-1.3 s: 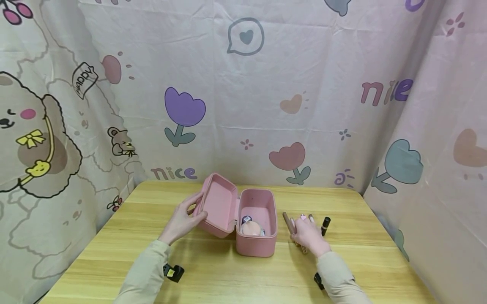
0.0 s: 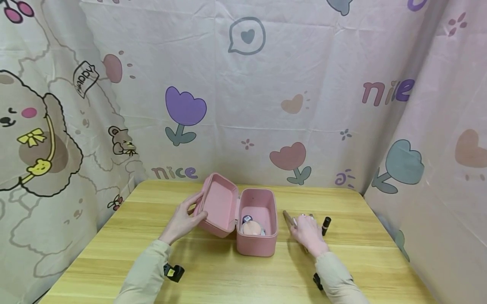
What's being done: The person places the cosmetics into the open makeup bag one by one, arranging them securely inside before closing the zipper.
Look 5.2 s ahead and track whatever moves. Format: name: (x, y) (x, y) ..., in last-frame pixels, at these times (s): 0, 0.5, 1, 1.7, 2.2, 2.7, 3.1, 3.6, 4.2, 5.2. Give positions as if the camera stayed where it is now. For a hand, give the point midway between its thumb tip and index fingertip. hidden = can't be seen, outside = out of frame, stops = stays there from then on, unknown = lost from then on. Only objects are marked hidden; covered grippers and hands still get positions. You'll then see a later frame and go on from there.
brown cosmetic pencil: (290, 222) (289, 203) (287, 192) (273, 200) (268, 214) (267, 218) (264, 218) (258, 218) stops
right hand: (293, 231) (292, 207) (294, 193) (273, 190) (261, 202) (259, 208) (258, 208) (261, 206) (275, 204) (301, 224)

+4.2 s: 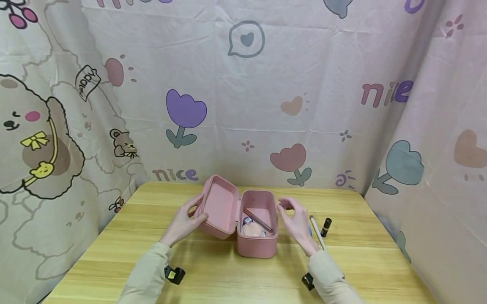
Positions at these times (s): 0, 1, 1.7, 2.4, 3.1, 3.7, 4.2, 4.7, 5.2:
silver and rose-gold cosmetic pen: (302, 236) (302, 236) (302, 236) (301, 236) (301, 235) (298, 215) (296, 199) (300, 188) (294, 197)
right hand: (275, 205) (302, 225) (303, 247) (303, 248) (304, 249) (300, 233) (296, 215) (302, 205) (301, 201)

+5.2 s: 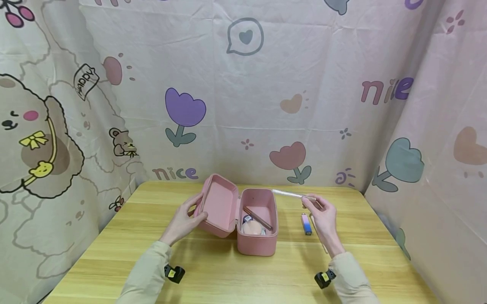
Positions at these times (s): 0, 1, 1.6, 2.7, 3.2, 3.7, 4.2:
silver and rose-gold cosmetic pen: (294, 195) (281, 197) (267, 206) (263, 217) stops
right hand: (300, 199) (282, 182) (261, 192) (252, 204) (252, 204) (255, 203) (256, 204)

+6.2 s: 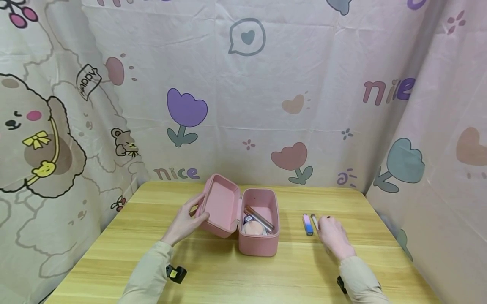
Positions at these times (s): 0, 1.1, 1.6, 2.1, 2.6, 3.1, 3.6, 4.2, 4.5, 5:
white makeup brush: (317, 226) (316, 226) (317, 226) (315, 227) (316, 224) (310, 215) (307, 208) (303, 202) (300, 200) (288, 193)
right hand: (317, 233) (316, 237) (316, 235) (318, 234) (316, 232) (310, 226) (304, 218) (300, 208) (296, 202) (284, 195)

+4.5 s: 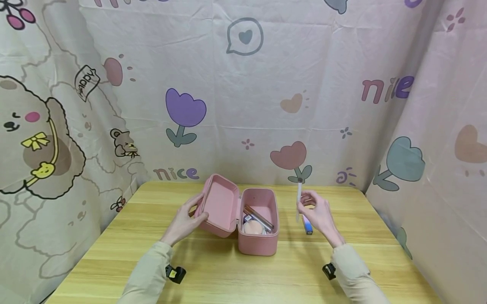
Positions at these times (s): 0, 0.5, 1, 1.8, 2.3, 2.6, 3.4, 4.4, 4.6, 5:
white makeup brush: (299, 199) (287, 193) (276, 187) (263, 200) (262, 212) (261, 214) (263, 219) stops
right hand: (295, 201) (283, 195) (272, 186) (258, 198) (257, 210) (255, 211) (256, 208) (271, 201) (282, 198) (318, 197)

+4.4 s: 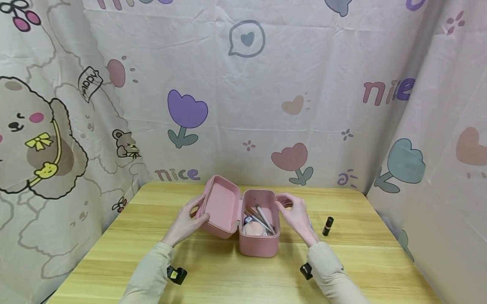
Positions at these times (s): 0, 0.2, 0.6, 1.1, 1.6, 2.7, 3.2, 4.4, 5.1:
black lipstick tube: (328, 226) (328, 226) (328, 226) (328, 226) (328, 225) (324, 219) (312, 208) (281, 194) (273, 189)
right hand: (272, 202) (284, 199) (319, 198) (332, 212) (328, 220) (325, 213) (311, 202) (281, 188) (272, 184)

